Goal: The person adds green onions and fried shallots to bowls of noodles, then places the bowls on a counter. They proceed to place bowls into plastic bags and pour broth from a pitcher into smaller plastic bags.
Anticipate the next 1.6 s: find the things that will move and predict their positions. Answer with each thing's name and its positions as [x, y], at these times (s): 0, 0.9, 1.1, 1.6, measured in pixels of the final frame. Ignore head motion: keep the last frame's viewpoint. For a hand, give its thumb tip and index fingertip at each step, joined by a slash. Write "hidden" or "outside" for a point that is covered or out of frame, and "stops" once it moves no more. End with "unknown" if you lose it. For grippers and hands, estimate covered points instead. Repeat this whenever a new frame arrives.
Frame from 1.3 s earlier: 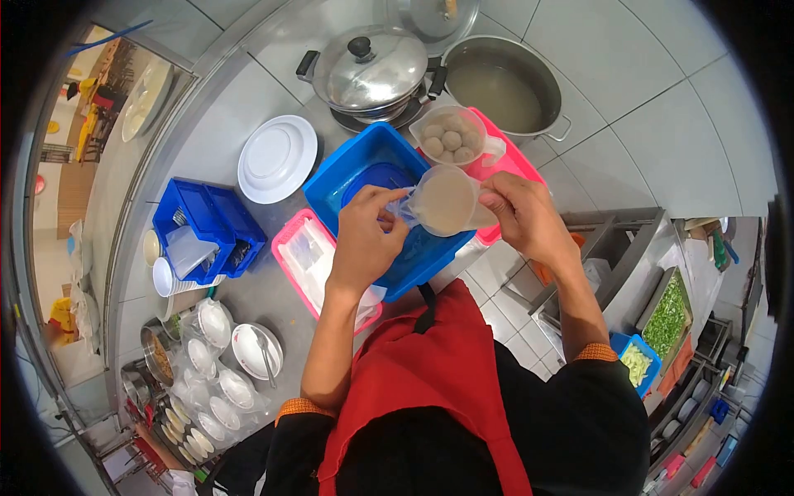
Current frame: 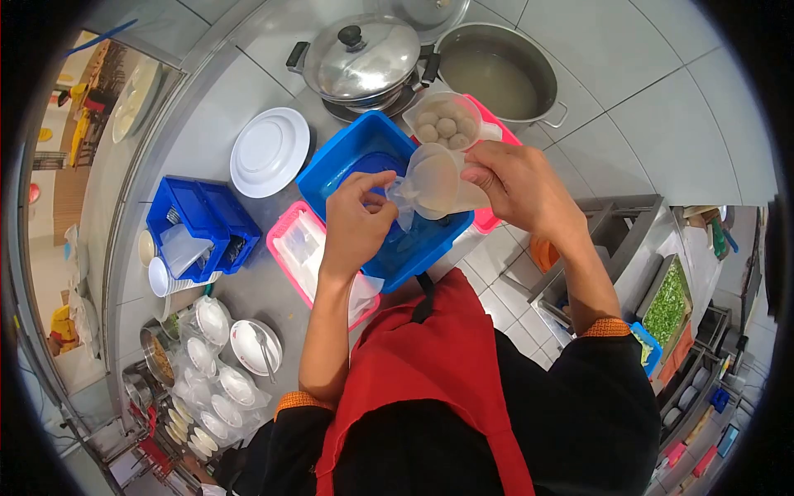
translucent plastic broth pitcher: [438, 181] [435, 181] [436, 182] [470, 181]
right hand: [467, 175]/[478, 166] [463, 175]/[477, 166] [463, 177]/[477, 168] [512, 184]/[512, 194]

